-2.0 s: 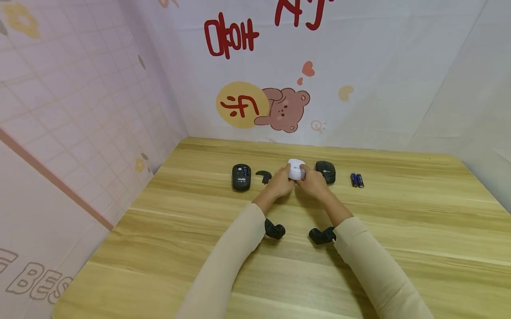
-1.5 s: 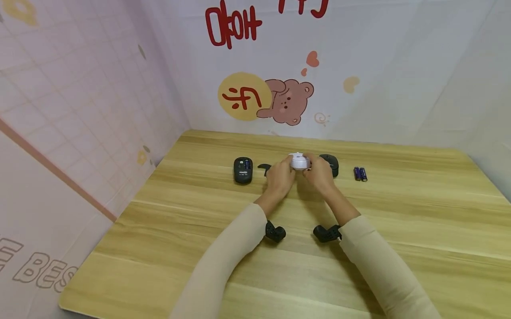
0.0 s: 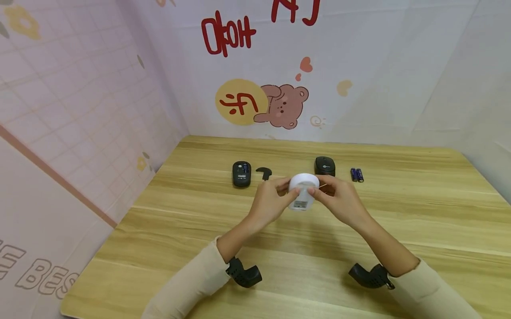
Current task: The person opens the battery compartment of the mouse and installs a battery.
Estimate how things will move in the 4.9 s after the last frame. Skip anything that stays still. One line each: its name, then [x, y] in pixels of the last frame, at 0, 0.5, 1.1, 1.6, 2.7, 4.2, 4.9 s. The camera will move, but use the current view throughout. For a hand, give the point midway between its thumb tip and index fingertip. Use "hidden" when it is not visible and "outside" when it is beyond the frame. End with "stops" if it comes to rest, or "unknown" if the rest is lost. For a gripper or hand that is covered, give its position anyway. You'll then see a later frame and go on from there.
white computer mouse: [303, 191] [305, 208] [306, 229] [306, 232] stops
white battery cover: [304, 183] [307, 193] [308, 208] [308, 209] [309, 206] [314, 197] [316, 193]
left hand: [299, 184] [302, 200] [301, 217] [302, 221] [304, 222] unknown
right hand: [311, 185] [310, 199] [309, 213] [308, 216] [309, 220] [314, 219] [316, 217]

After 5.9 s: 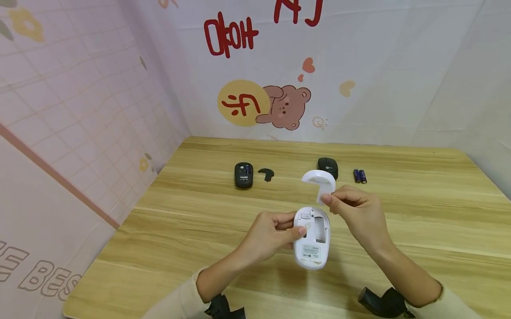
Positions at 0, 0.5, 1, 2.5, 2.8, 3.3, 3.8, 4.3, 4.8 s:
white battery cover: [322, 180] [313, 162] [311, 147] [304, 167] [304, 169] [305, 171] stops
right hand: [325, 203] [319, 180] [314, 160] [309, 173] [309, 175] [310, 178] [312, 178] [317, 179] [341, 164]

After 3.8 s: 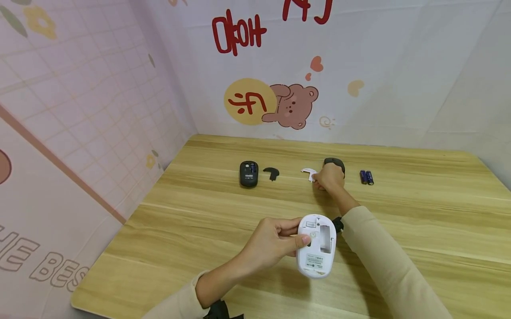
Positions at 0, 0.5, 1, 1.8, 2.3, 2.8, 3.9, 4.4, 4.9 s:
blue battery: [363, 177] [363, 177] [363, 177] [363, 177] [363, 174] [361, 169] [333, 196] [331, 200] [333, 203]
right hand: [318, 178] [323, 179] [348, 165] [365, 175] [364, 173] [362, 168] [334, 190] [334, 194] [337, 194]

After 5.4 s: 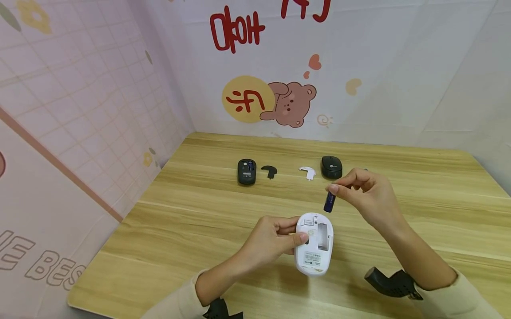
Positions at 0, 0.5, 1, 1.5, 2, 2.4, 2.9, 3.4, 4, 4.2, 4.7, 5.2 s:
blue battery: [330, 200] [326, 211] [323, 219] [321, 226] [320, 231] stops
right hand: [333, 188] [329, 199] [327, 209] [325, 219] [319, 227] [319, 219] [319, 223] [319, 225] [318, 223] [318, 222] stops

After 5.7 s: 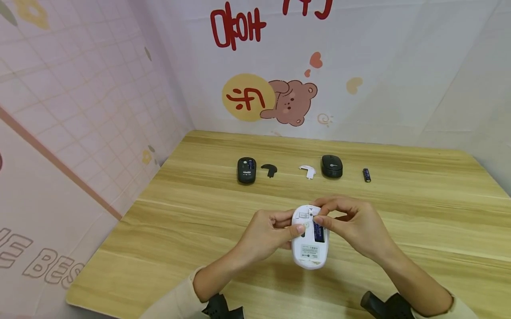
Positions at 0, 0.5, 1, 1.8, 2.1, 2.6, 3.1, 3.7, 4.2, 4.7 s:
white computer mouse: [310, 237] [309, 237] [314, 235] [300, 177] [295, 169] [292, 171] stops
blue battery: [319, 229] [319, 229] [323, 227] [307, 171] [300, 163] [296, 165] stops
left hand: [306, 223] [306, 222] [308, 220] [296, 167] [292, 161] [288, 166] [285, 166] [284, 164] [307, 153] [328, 166]
right hand: [316, 220] [319, 217] [320, 210] [343, 204] [342, 208] [349, 212] [355, 208] [357, 195] [351, 168] [339, 166]

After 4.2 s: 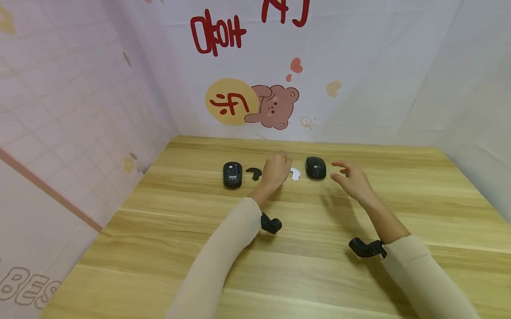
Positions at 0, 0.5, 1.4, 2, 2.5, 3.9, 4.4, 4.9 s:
black computer mouse: [315, 167] [315, 168] [311, 162] [304, 173] [301, 194] [300, 223] stops
black battery cover: hidden hidden hidden hidden [307, 179] [306, 201] stops
left hand: [291, 155] [312, 168] [309, 163] [308, 168] [302, 182] [299, 208] stops
right hand: [333, 169] [322, 166] [320, 162] [319, 170] [315, 187] [310, 209] stops

